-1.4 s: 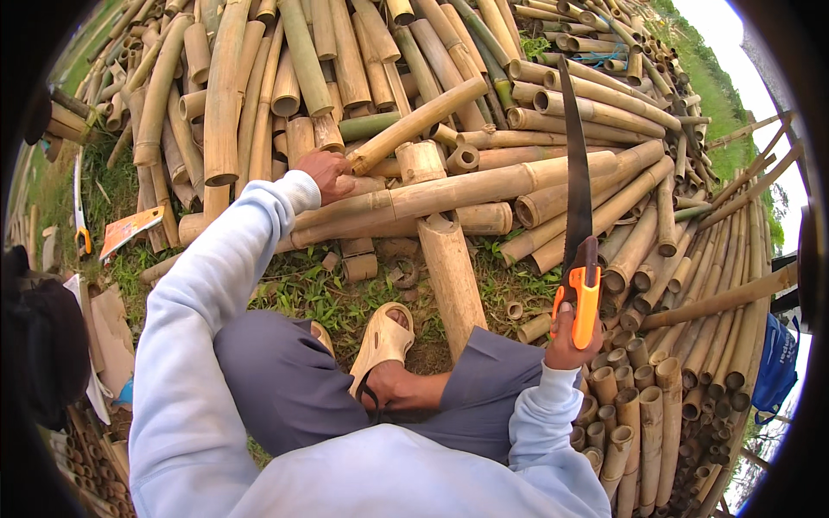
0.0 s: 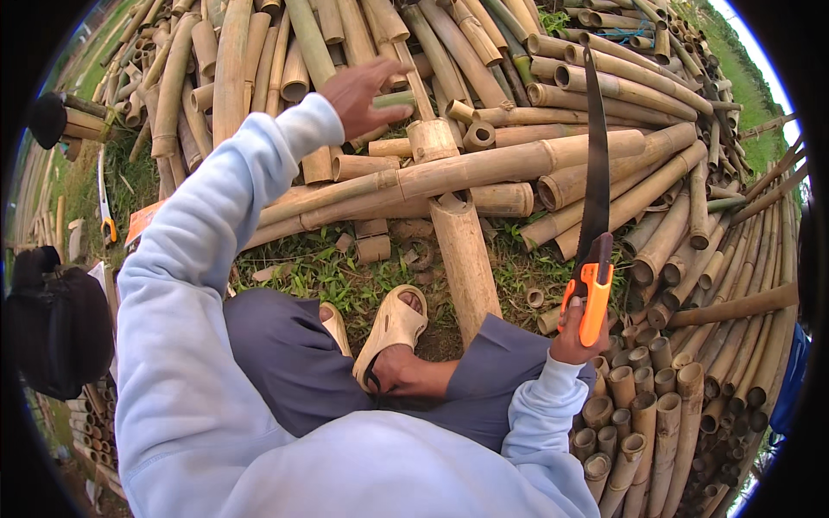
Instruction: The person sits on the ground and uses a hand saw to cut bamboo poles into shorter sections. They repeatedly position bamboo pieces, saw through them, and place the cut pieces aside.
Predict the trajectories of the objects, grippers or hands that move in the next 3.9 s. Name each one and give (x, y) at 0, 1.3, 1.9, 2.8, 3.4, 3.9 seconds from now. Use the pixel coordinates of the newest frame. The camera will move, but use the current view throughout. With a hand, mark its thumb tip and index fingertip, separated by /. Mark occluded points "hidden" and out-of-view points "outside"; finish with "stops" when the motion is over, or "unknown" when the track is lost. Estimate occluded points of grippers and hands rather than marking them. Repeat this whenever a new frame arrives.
hand saw with orange handle: (596, 227) (512, 243) (464, 261) (438, 263) (429, 266) (430, 266)
long tan bamboo pole: (414, 181) (373, 194) (381, 191) (376, 194) stops
left hand: (404, 111)/(401, 67) (365, 216)/(359, 175) (363, 218)/(368, 177) (374, 214)/(368, 183) (375, 214)/(368, 182) (373, 214)/(363, 187)
right hand: (576, 301)/(583, 287) (516, 320)/(519, 308) (469, 351)/(476, 344) (451, 343)/(455, 333) (434, 342)/(438, 333) (437, 345)/(438, 326)

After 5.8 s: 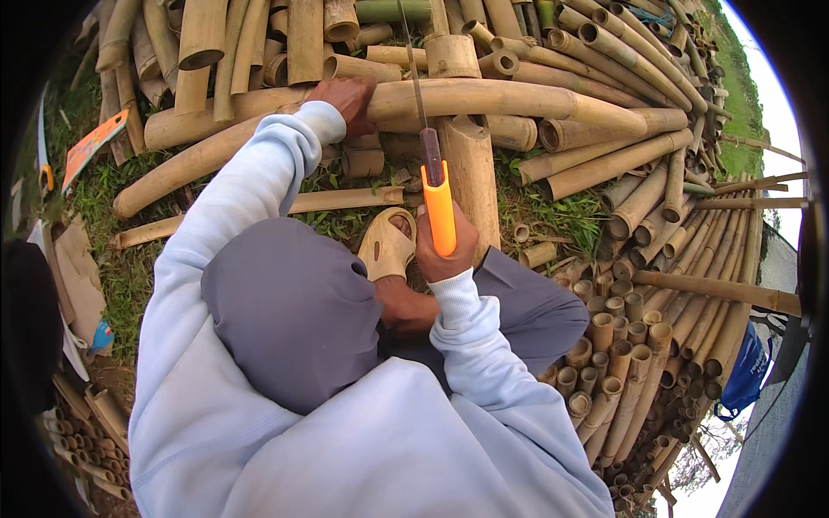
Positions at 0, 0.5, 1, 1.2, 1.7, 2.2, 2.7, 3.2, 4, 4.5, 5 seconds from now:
hand saw with orange handle: (429, 140) (430, 126) (441, 231) (436, 134) (433, 142) (435, 149) (440, 210) (445, 237) (435, 151) (433, 183) (444, 230)
right hand: (425, 216)/(428, 208) (423, 195)/(428, 193) (434, 299)/(439, 280) (428, 214)/(429, 218) (428, 227)/(429, 230) (429, 236)/(432, 230) (432, 283)/(437, 269) (441, 308)/(446, 288) (426, 239)/(431, 230) (429, 266)/(432, 258) (441, 301)/(444, 286)

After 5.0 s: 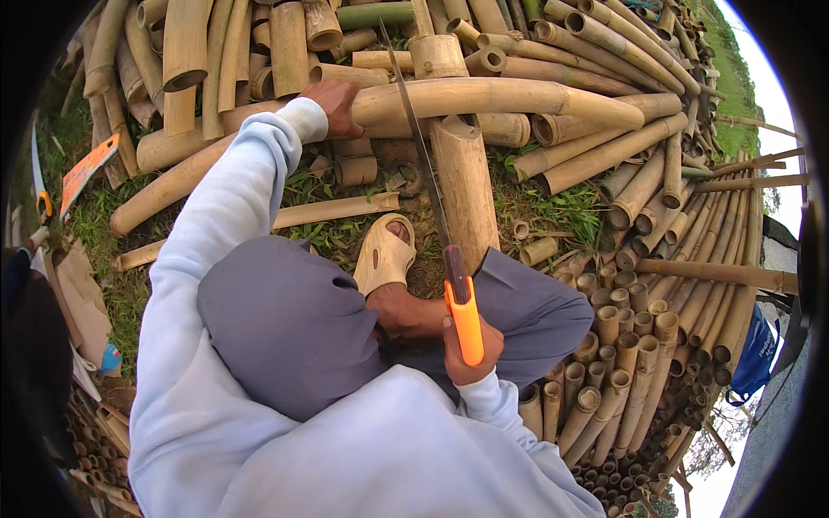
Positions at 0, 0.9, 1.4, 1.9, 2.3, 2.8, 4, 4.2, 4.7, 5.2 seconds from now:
hand saw with orange handle: (446, 236) (445, 232) (448, 253) (455, 260) (463, 256) (449, 238) (456, 236) (449, 216) (550, 281) (552, 243)
long tan bamboo pole: (369, 105) (370, 104) (371, 104) (374, 104) (374, 100) (374, 100) (377, 108) (374, 107) (386, 101) (383, 112)
right hand: (444, 307)/(447, 292) (441, 305)/(444, 290) (443, 319)/(448, 303) (446, 342)/(450, 333) (453, 331)/(456, 316) (444, 321)/(449, 319) (449, 312)/(455, 301) (445, 303)/(449, 291) (508, 369)/(519, 354) (514, 336)/(517, 327)

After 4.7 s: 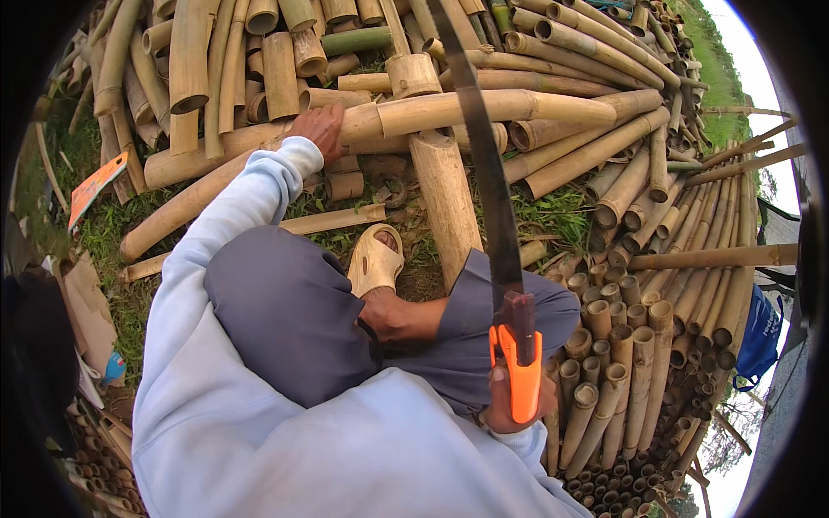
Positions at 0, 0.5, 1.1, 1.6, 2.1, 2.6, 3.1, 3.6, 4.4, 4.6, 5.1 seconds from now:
hand saw with orange handle: (505, 259) (502, 224) (413, 196) (435, 201) (488, 205) (578, 207) (527, 224) stops
long tan bamboo pole: (359, 123) (356, 133) (355, 134) (224, 187) (220, 186) (210, 187) (221, 190) (231, 196) stops
tan bamboo offcut section: hidden hidden hidden (498, 110) (498, 110) (498, 110) (483, 100) (520, 26) (511, 177) (519, 164) (507, 153)
left hand: (326, 146)/(320, 121) (346, 159)/(334, 125) (350, 159)/(330, 132) (347, 142)/(331, 114) (342, 143)/(328, 117) (341, 143)/(329, 120) (337, 151)/(322, 128) (339, 163)/(330, 132) (343, 162)/(336, 130) (349, 166)/(347, 125) (266, 199)/(242, 162)
right hand: (489, 356)/(497, 340) (493, 325)/(495, 315) (419, 284)/(421, 276) (434, 296)/(439, 276) (475, 297)/(481, 281) (528, 205)/(542, 212) (549, 92)/(539, 111) outside (581, 174)/(569, 182) (596, 160)/(584, 166) (588, 186)/(565, 172)

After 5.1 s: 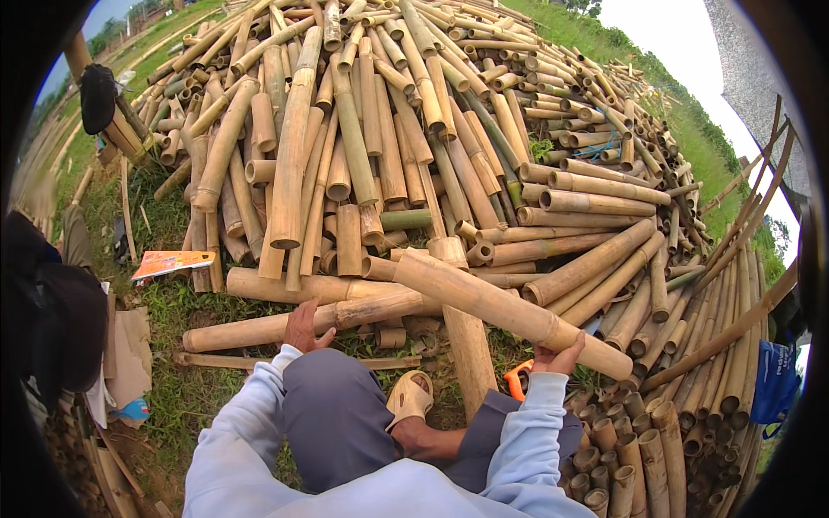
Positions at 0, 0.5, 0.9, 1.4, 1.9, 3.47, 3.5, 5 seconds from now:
long tan bamboo pole: (304, 324) (303, 323) (303, 323) (309, 324) (322, 316) (649, 508) (652, 502) (643, 517)
tan bamboo offcut section: (512, 312) (471, 27) hidden hidden hidden hidden hidden hidden
bamboo pole with green patch: (613, 285) (613, 285) (613, 285) (613, 285) (613, 285) (613, 285) (613, 285) (604, 300)
left hand: (333, 333)/(321, 299) (264, 367)/(254, 347) (269, 351)/(262, 337) (286, 346)/(281, 307) (297, 339)/(291, 309) (449, 292)/(458, 261) (449, 291)/(458, 260) (394, 335)/(412, 304)
right hand: (586, 331)/(570, 324) (455, 53)/(445, 48) (425, 379)/(421, 364) (460, 425)/(462, 411) (447, 415)/(449, 401) (662, 515)/(652, 512) (662, 515)/outside (555, 323)/(569, 340)

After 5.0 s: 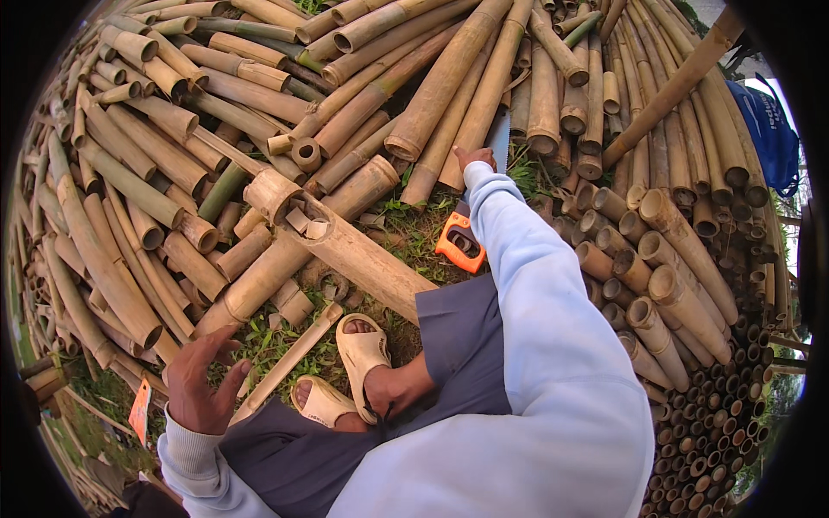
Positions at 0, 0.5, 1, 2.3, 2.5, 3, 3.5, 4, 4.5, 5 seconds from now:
bamboo pole with green patch: (490, 91) (483, 90) (485, 86) (399, 204) (378, 211) (258, 274) (254, 274) (217, 301) (131, 152) (149, 310)
thin split bamboo strip: (285, 363) (285, 363) (285, 363) (285, 363) (285, 363) (285, 363) (285, 363) (285, 363) (285, 363) (254, 396)
left hand: (245, 369)/(229, 327) (246, 370)/(230, 330) (252, 361)/(239, 326) (318, 303)/(278, 265) (306, 298)/(275, 267) (207, 317)/(196, 283) (218, 322)/(206, 299) (229, 397)/(196, 385) (245, 334)/(195, 323) (284, 371)/(259, 361)
right hand: (451, 148)/(482, 154) (445, 159)/(477, 160) (443, 157)/(475, 160) (237, 322)/(250, 304) (266, 347)/(275, 321) (391, 228)/(379, 165) (384, 230)/(357, 192) (270, 234)/(206, 209) (151, 304)/(159, 221) (229, 299)/(162, 280)

